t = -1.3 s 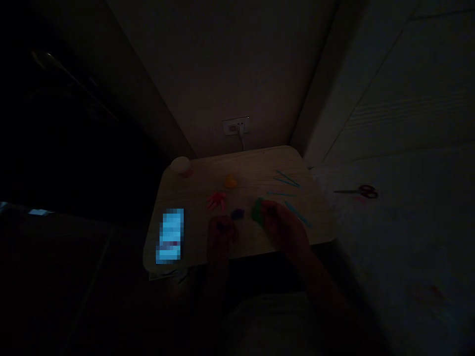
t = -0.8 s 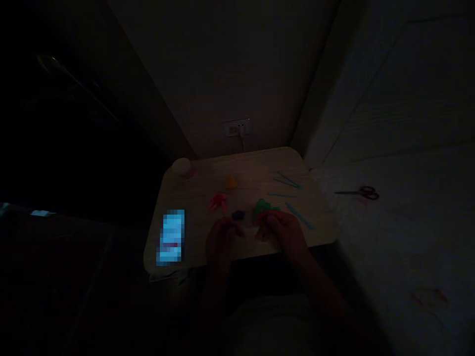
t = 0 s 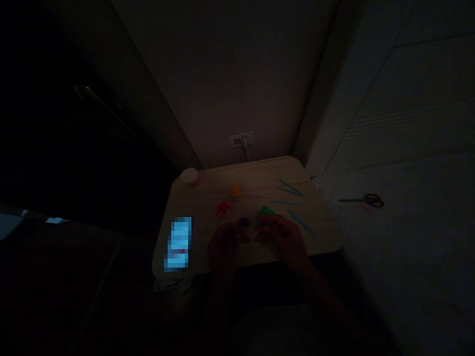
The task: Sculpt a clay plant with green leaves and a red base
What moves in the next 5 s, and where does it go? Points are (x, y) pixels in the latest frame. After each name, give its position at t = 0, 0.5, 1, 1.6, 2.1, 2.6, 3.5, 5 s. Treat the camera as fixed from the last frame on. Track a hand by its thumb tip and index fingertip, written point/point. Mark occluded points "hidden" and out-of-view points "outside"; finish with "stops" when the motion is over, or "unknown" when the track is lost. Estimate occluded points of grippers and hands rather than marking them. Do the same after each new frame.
left hand: (241, 231)/(235, 227) (243, 236)/(242, 243) (239, 231)/(239, 225) (230, 230)/(238, 237) (240, 232)/(234, 233) (241, 231)/(236, 224) (241, 234)/(240, 228) (237, 230)/(238, 224)
right hand: (260, 226)/(258, 220) (255, 235)/(263, 238) (258, 228)/(254, 219) (258, 227)/(254, 228) (253, 231)/(250, 225) (253, 231)/(251, 221) (249, 234)/(248, 233) (253, 230)/(249, 226)

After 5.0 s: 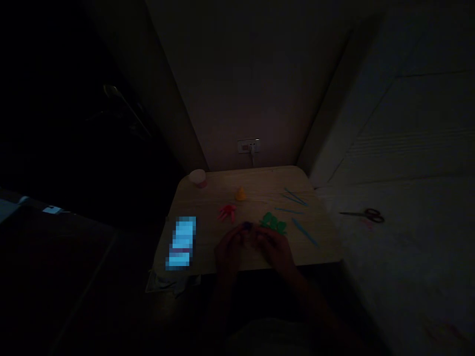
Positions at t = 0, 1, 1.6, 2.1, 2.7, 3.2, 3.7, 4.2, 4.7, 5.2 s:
left hand: (241, 233)/(242, 228) (244, 237)/(241, 235) (242, 238)/(242, 233) (239, 240)/(246, 236) (246, 245)/(250, 235) (246, 248)/(250, 234) (242, 248)/(241, 251) (234, 237)/(236, 232) (237, 238)/(238, 235) (235, 232)/(244, 226)
right hand: (257, 235)/(252, 230) (253, 237)/(251, 235) (256, 234)/(253, 235) (250, 240)/(249, 236) (255, 235)/(251, 248) (257, 233)/(251, 238) (255, 235)/(252, 235) (259, 232)/(255, 233) (262, 230)/(257, 231) (261, 233)/(260, 240)

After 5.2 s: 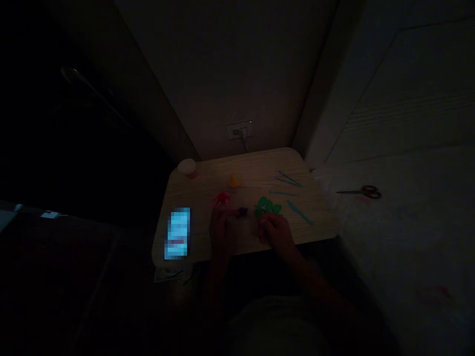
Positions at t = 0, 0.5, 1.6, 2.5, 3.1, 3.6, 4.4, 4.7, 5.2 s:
purple clay cluster: (242, 213) (241, 213) (238, 216) (238, 216) (238, 217) (240, 217) (248, 220) (247, 219) (233, 218)
left hand: (230, 219)/(239, 213) (243, 214)/(242, 208) (242, 216)/(240, 213) (244, 217)/(241, 213) (244, 217)/(242, 214) (245, 219)/(243, 214) (252, 222)/(251, 220) (251, 222)/(251, 220) (226, 214)/(236, 216)
right hand: (256, 218)/(256, 225) (262, 211)/(255, 213) (252, 220)/(251, 219) (255, 218)/(254, 218) (256, 214)/(253, 217) (255, 216)/(253, 215) (255, 219)/(254, 215) (254, 219)/(251, 217) (247, 228)/(244, 215)

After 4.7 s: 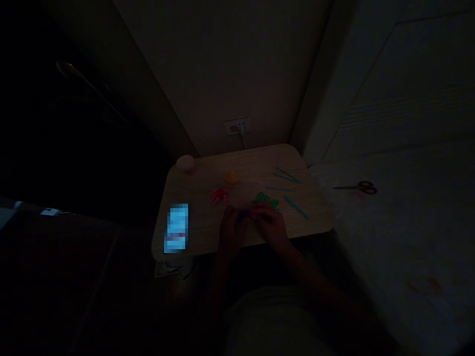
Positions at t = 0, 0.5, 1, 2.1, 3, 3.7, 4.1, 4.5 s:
purple clay cluster: (243, 215) (229, 214) (231, 215) (244, 219) (242, 220) (238, 218) (240, 218) (245, 218)
green clay leaf sprig: (266, 201) (266, 201) (266, 201) (266, 201) (266, 201) (266, 201) (258, 204) (252, 201)
left hand: (248, 217)/(248, 215) (223, 209)/(233, 212) (224, 209)/(242, 210) (248, 222)/(242, 211) (244, 223)/(237, 213) (244, 220)/(236, 211) (246, 219)/(239, 210) (249, 219)/(246, 212)
right hand: (251, 214)/(248, 212) (244, 223)/(240, 210) (244, 222)/(239, 216) (256, 215)/(253, 212) (264, 210)/(259, 202) (271, 209)/(270, 205) (270, 205)/(268, 208) (266, 206)/(267, 209)

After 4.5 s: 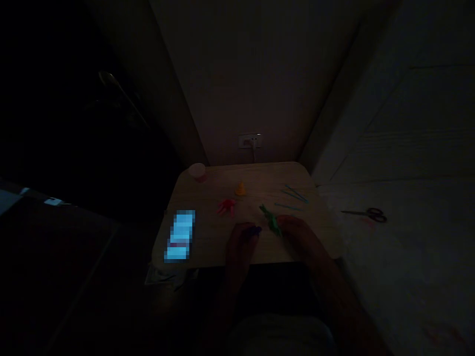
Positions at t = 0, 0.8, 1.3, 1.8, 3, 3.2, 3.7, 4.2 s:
purple clay cluster: (252, 232) (252, 232) (245, 227) (250, 239) (243, 240) (241, 241) (239, 240) (244, 239)
green clay leaf sprig: (271, 221) (258, 227) (258, 228) (263, 228) (260, 233) (264, 232) (263, 235) (267, 228)
left hand: (257, 234)/(253, 226) (260, 235)/(255, 227) (250, 229)/(245, 222) (252, 239)/(249, 233) (254, 234)/(250, 246) (254, 236)/(250, 245) (252, 232)/(250, 242) (254, 231)/(253, 242)
right hand: (275, 223)/(275, 225) (268, 224)/(272, 228) (269, 225)/(265, 220) (277, 216)/(266, 220) (267, 227)/(260, 218) (265, 231)/(263, 215) (268, 235)/(265, 225) (297, 222)/(271, 219)

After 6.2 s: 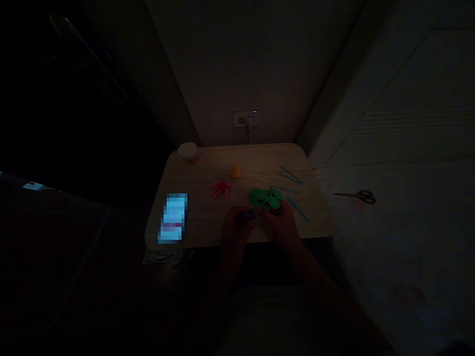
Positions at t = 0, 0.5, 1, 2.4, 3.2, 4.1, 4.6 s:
green clay leaf sprig: (265, 199) (264, 196) (258, 193) (253, 195) stops
left hand: (254, 220)/(248, 211) (253, 218)/(245, 210) (245, 216)/(240, 207) (214, 215)/(215, 210) (221, 213)/(224, 214) stops
right hand: (254, 207)/(261, 200) (264, 202)/(262, 198) (261, 191)/(261, 190) (290, 189)/(287, 190) (316, 196)/(314, 195) (314, 193)/(312, 193) (311, 193)/(309, 193)

